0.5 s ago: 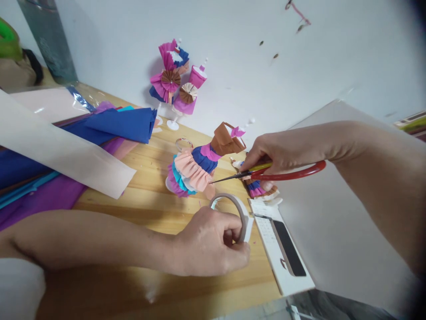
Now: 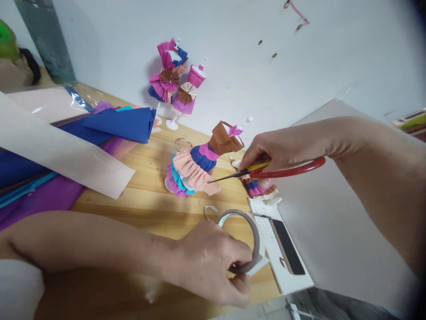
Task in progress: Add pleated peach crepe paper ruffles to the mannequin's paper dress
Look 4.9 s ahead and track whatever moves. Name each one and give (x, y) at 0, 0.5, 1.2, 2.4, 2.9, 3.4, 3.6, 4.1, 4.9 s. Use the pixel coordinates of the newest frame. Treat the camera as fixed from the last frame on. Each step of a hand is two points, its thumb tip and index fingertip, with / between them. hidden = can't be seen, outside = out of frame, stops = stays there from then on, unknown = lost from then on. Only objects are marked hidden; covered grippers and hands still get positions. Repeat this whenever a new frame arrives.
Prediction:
white tape roll: (240, 242) (228, 269) (207, 249) (202, 254) stops
red and yellow handled scissors: (262, 172) (268, 178) (277, 185) (294, 193) (293, 194) (298, 198) (299, 197) (248, 192) (248, 210)
left hand: (234, 283)/(226, 272) (214, 297)/(205, 293) (208, 284)/(196, 272) (221, 167)/(211, 157) (214, 176)/(212, 162) (212, 174)/(214, 162) (212, 173)/(212, 160) (205, 168)/(211, 150) (193, 135)/(183, 136)

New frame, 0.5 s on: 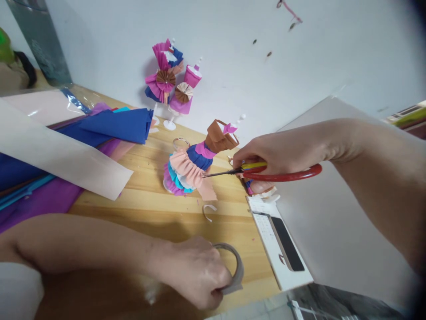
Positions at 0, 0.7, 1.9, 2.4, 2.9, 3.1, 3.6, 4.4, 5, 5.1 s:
white tape roll: (226, 268) (206, 248) (201, 253) stops
red and yellow handled scissors: (262, 175) (270, 183) (288, 190) (287, 191) (292, 194) (292, 194) (245, 191) (246, 208) stops
left hand: (213, 295)/(204, 291) (207, 283)/(196, 271) (218, 166)/(208, 157) (211, 175)/(209, 162) (209, 173)/(211, 161) (208, 172)/(209, 159) (202, 168)/(208, 150) (189, 135)/(180, 136) (217, 153)/(208, 142) (217, 153)/(209, 144)

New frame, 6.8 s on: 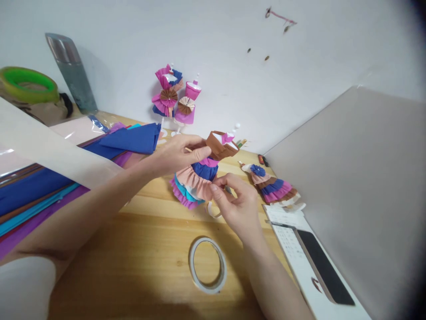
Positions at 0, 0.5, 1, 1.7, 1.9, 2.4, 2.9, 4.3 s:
pleated peach crepe paper strip: (197, 184) (193, 184) (177, 187) (194, 186) (187, 189) (187, 202) (214, 233) (231, 237)
left hand: (210, 151)/(209, 156) (187, 166)/(190, 169) (183, 167)/(191, 171) (186, 162)/(184, 161) (185, 172)/(188, 170) (180, 166)/(177, 167) (178, 163)/(177, 175) unknown
right hand: (212, 184)/(214, 194) (209, 189)/(208, 197) (187, 209)/(179, 186) (206, 195)/(205, 195) (202, 201)/(202, 204) (200, 204)/(212, 212) (216, 204)/(236, 217) (231, 204)/(223, 222)

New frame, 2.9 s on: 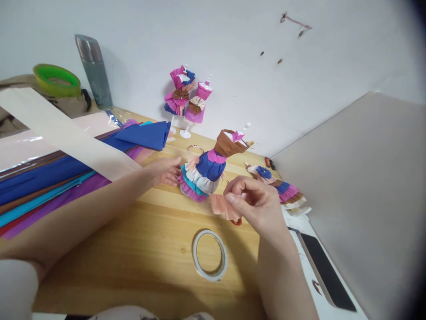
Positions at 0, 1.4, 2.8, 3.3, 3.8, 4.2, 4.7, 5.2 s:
pleated peach crepe paper strip: (224, 207) (220, 212) (208, 213) (201, 200) (205, 203) (206, 212) (202, 203) (201, 193)
right hand: (224, 191)/(241, 206) (237, 193)/(228, 212) (205, 216)/(202, 205) (204, 203)/(205, 212) (203, 210)/(198, 199) (200, 210)/(202, 212) (207, 204)/(214, 211) (206, 192)/(211, 199)

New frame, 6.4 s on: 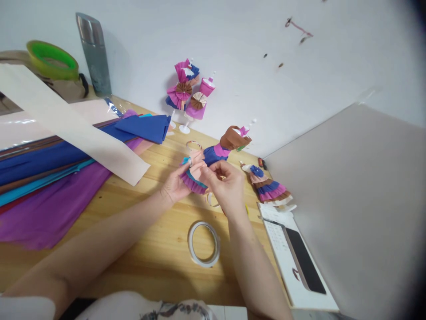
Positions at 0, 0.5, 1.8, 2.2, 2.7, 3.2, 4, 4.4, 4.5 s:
pleated peach crepe paper strip: (198, 166) (200, 165) (199, 166) (199, 165) (200, 164) (200, 162) (210, 176) stops
left hand: (191, 162)/(200, 158) (192, 167)/(200, 159) (192, 169)/(199, 161) (191, 166)/(200, 159) (196, 165)/(203, 159) (200, 166)/(204, 157) stops
right hand: (205, 168)/(210, 177) (209, 168)/(212, 176) (211, 164)/(214, 172) (209, 161)/(215, 172) (209, 158)/(214, 171) (210, 159)/(215, 171) (232, 161)/(225, 177) (227, 169)/(229, 178) (225, 172)/(227, 180)

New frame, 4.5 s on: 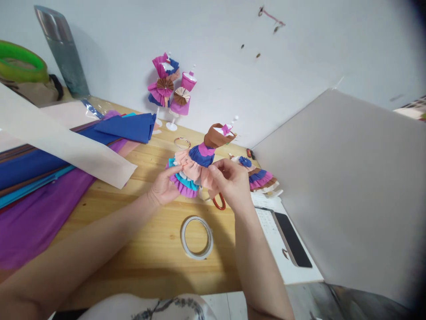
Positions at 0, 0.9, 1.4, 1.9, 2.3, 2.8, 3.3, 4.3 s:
pleated peach crepe paper strip: (196, 171) (195, 174) (195, 175) (197, 178) (197, 178) (198, 180) (199, 181) (195, 179)
left hand: (185, 165)/(191, 153) (186, 167)/(193, 159) (187, 167)/(194, 161) (186, 169)/(193, 163) (185, 169)/(191, 164) (187, 167)/(193, 162) (184, 167)/(187, 165) (184, 167)/(188, 164)
right hand: (208, 166)/(212, 174) (203, 175)/(209, 182) (205, 177)/(210, 183) (210, 178)/(217, 184) (210, 179)/(216, 186) (211, 180)/(212, 185) (214, 184)/(215, 189) (214, 179)/(211, 181)

